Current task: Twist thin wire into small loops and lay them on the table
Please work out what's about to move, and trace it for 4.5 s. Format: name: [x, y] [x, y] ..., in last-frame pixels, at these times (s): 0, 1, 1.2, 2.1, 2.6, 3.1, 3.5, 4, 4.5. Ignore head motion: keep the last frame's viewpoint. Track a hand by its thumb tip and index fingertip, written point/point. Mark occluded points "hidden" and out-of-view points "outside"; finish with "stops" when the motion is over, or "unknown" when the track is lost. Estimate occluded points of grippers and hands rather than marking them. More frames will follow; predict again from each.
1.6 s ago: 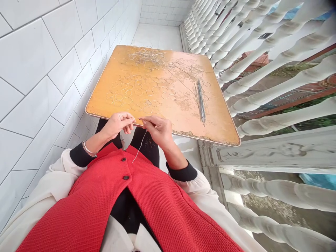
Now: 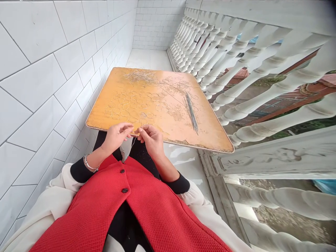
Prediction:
left hand: [134, 128]/[134, 127] [133, 126]/[133, 127] [133, 133]/[132, 134] [135, 136]/[134, 140] [134, 140]/[134, 143] [135, 141]/[133, 145] [131, 138]/[130, 141] [134, 140]/[132, 144] [131, 141]/[130, 143]

